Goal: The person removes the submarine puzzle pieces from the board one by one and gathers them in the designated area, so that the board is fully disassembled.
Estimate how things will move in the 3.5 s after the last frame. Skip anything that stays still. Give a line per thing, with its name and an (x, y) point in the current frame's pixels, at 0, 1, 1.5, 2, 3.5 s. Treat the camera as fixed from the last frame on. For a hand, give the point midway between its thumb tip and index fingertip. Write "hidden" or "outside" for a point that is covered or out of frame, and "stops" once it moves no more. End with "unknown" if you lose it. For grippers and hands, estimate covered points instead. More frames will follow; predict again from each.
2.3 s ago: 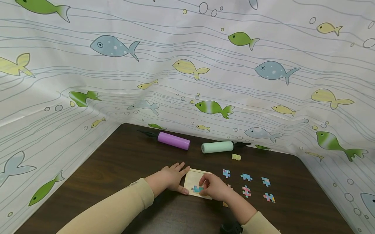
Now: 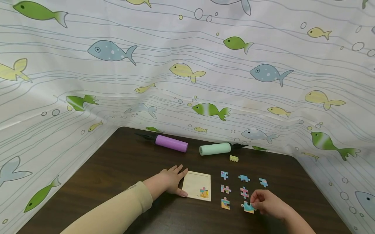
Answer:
yellow and blue corner puzzle piece: (204, 192) (204, 192) (205, 192) (205, 193) (267, 210)
right hand: (249, 206) (229, 195) (204, 193) (201, 194) (263, 206)

